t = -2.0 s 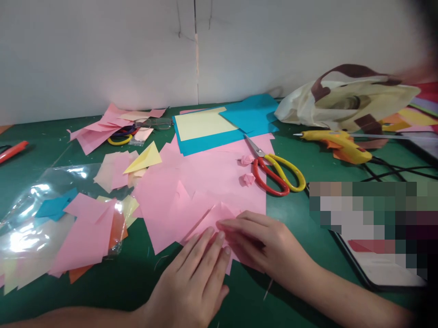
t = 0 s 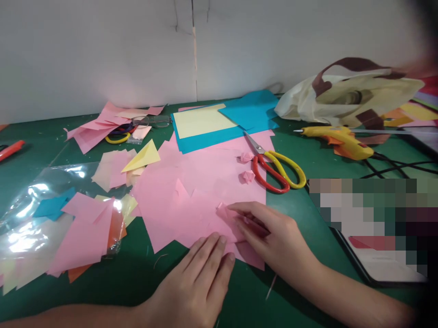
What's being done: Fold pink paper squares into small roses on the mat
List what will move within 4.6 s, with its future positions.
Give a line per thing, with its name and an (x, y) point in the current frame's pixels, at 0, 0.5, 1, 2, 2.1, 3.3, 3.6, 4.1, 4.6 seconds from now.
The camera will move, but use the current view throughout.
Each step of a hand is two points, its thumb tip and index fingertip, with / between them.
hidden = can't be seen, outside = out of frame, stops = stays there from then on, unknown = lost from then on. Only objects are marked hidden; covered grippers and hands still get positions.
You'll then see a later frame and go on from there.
pink origami paper square: (221, 226) (220, 226) (220, 226) (219, 225) (219, 225) (221, 224) (221, 225) (218, 227) (217, 242)
left hand: (217, 277)/(232, 257) (213, 277)/(233, 256) (223, 282)/(231, 258) (226, 290)/(234, 254) (226, 290)/(234, 254) (226, 289)/(224, 250) (226, 285)/(227, 247) (213, 266)/(213, 238) (210, 252)/(214, 222)
right hand: (242, 218)/(229, 212) (239, 215)/(225, 216) (239, 216)/(225, 214) (228, 236)/(223, 214) (228, 235)/(224, 214) (268, 235)/(231, 207) (247, 234)/(227, 209) (251, 229)/(227, 216) (241, 241)/(226, 224)

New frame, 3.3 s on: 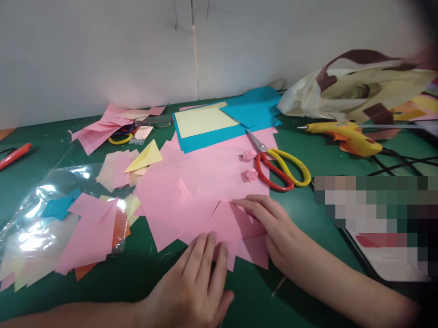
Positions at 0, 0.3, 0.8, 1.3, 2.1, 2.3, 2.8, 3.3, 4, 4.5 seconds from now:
pink origami paper square: (224, 223) (224, 223) (221, 226) (220, 241) (224, 242) (223, 243) (223, 243) (224, 238) (226, 246) (222, 245)
left hand: (230, 287)/(227, 249) (230, 283)/(231, 246) (217, 265)/(216, 237) (213, 251)/(217, 221) (211, 242)/(207, 243) (213, 245)/(205, 241) (220, 246)/(210, 241) (214, 246)/(206, 199) (227, 262)/(210, 242) (222, 251)/(222, 254)
right hand: (272, 233)/(234, 206) (251, 233)/(230, 208) (255, 228)/(231, 215) (244, 239)/(229, 223) (242, 248)/(238, 234) (237, 244)/(232, 232) (232, 241)/(230, 235) (233, 240)/(225, 205) (235, 251)/(235, 242) (232, 251)/(226, 250)

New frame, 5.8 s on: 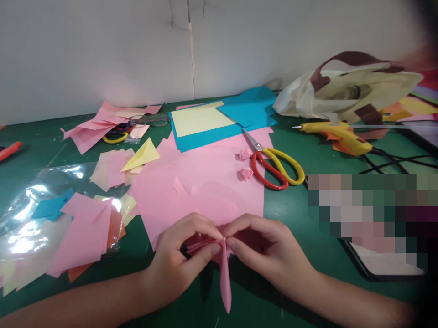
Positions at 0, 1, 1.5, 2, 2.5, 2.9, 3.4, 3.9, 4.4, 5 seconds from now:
pink origami paper square: (220, 253) (218, 249) (220, 253) (224, 248) (221, 234) (215, 233) (214, 234) (212, 230) (210, 244) (210, 238)
left hand: (218, 244)/(221, 243) (219, 242)/(215, 239) (215, 248)/(220, 253) (218, 238)/(217, 232) (215, 229)/(211, 238) (219, 237)/(219, 240) (219, 234)/(222, 242) (214, 232)/(217, 240) (223, 247)/(217, 257) (220, 240)/(215, 252)
right hand: (225, 241)/(222, 242) (225, 240)/(224, 244) (226, 247)/(223, 252) (224, 235)/(219, 237) (222, 237)/(217, 221) (227, 230)/(221, 230) (225, 230)/(221, 233) (227, 227)/(221, 235) (220, 246)/(215, 241) (226, 238)/(232, 251)

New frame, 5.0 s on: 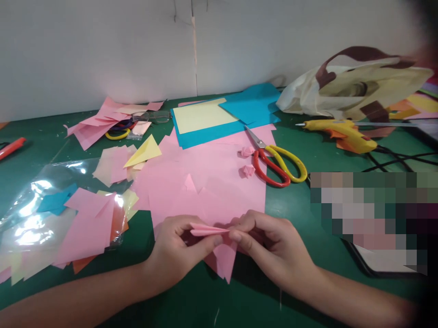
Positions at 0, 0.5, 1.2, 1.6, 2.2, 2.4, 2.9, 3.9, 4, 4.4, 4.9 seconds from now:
pink origami paper square: (211, 232) (214, 222) (219, 225) (211, 232) (214, 221) (216, 225) (216, 226) (211, 217) (214, 220) (219, 214) (226, 214)
left hand: (221, 235)/(216, 246) (217, 230)/(207, 239) (211, 226)/(214, 233) (218, 234)/(215, 244) (214, 224)/(219, 242) (218, 231)/(225, 241) (213, 221)/(226, 251) (221, 231)/(225, 238) (221, 234)/(226, 242) (220, 229)/(223, 231) (221, 234)/(213, 228)
right hand: (228, 233)/(233, 246) (226, 234)/(229, 244) (228, 230)/(243, 236) (236, 227)/(247, 241) (229, 225)/(234, 223) (231, 225)/(239, 222) (234, 223)/(234, 223) (230, 232)/(216, 222) (230, 230)/(221, 227) (224, 226)/(221, 212) (225, 225)/(229, 235)

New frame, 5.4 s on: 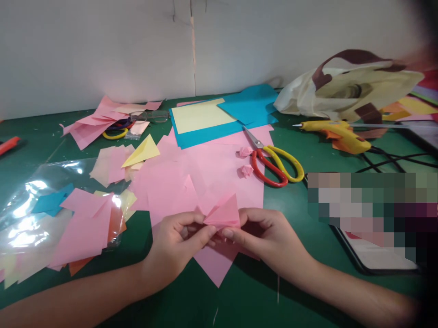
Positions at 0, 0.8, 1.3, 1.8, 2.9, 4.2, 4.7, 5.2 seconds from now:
pink origami paper square: (224, 214) (222, 218) (222, 215) (220, 216) (225, 218) (206, 205) (204, 176) (202, 178)
left hand: (219, 228)/(217, 236) (228, 239)/(219, 235) (221, 233)/(214, 232) (218, 229)/(209, 233) (216, 230)/(213, 233) (210, 197)/(208, 210) (204, 168)/(204, 159) (207, 174)/(201, 171)
right hand: (222, 233)/(230, 241) (219, 232)/(229, 244) (218, 232)/(226, 241) (219, 234)/(225, 246) (221, 229)/(227, 244) (244, 211)/(218, 196) (220, 176)/(205, 176) (219, 178)/(210, 182)

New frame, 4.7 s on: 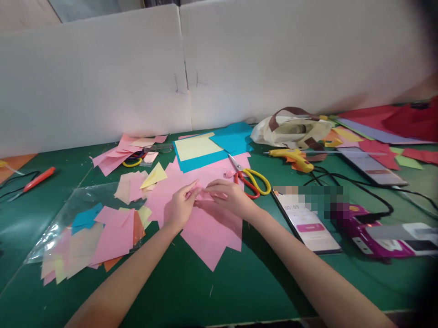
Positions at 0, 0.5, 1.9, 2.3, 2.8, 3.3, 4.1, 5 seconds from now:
left hand: (202, 187)/(202, 181) (204, 191)/(200, 189) (207, 197)/(205, 184) (204, 195)/(201, 182) (203, 194)/(202, 182) (205, 194)/(205, 187) (206, 192)/(206, 203) (208, 198)/(202, 207)
right hand: (213, 192)/(203, 193) (212, 193)/(206, 197) (210, 191)/(210, 192) (210, 189)/(210, 185) (211, 190)/(210, 193) (212, 191)/(209, 185) (210, 187)/(214, 195) (210, 189)/(213, 195)

